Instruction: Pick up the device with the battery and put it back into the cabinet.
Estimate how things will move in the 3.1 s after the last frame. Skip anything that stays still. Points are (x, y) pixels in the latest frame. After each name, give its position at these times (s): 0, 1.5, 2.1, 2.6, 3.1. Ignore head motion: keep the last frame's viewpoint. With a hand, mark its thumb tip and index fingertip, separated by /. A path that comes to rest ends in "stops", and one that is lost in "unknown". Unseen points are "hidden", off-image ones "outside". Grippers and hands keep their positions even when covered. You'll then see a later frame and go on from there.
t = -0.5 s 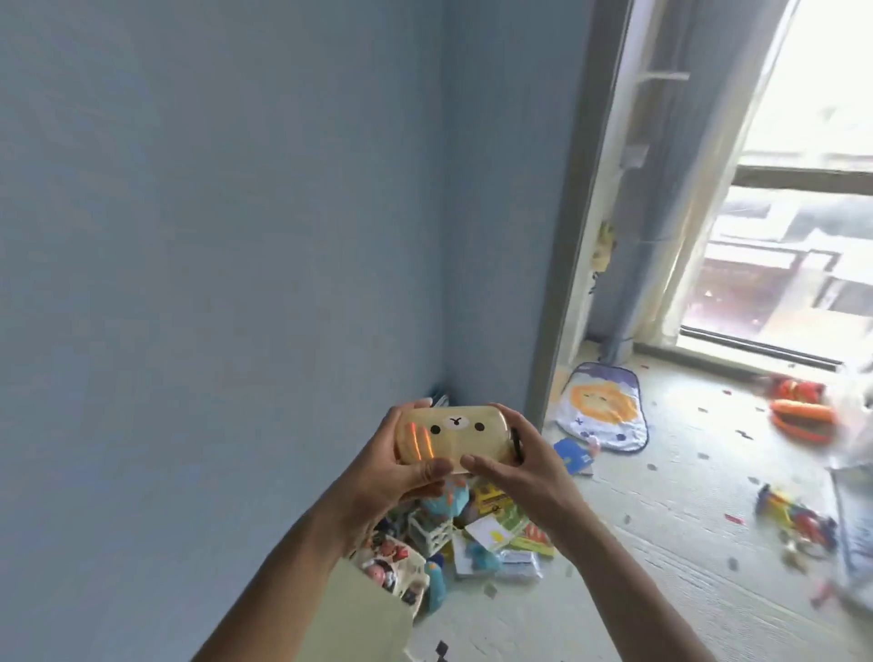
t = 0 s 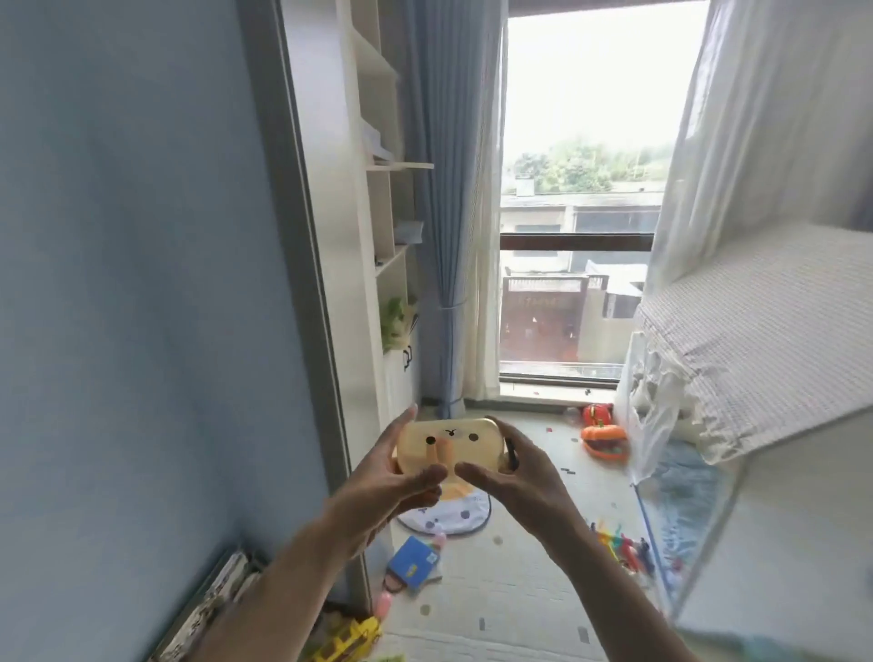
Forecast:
beige bear-face device: (450, 446) (433, 236) (397, 241) stops
left hand: (451, 481)/(422, 411) (437, 238)/(416, 234) (405, 239)/(396, 241) (401, 243)/(395, 245) (401, 241)/(387, 243)
right hand: (455, 466)/(477, 419) (437, 239)/(435, 234) (400, 247)/(393, 243) stops

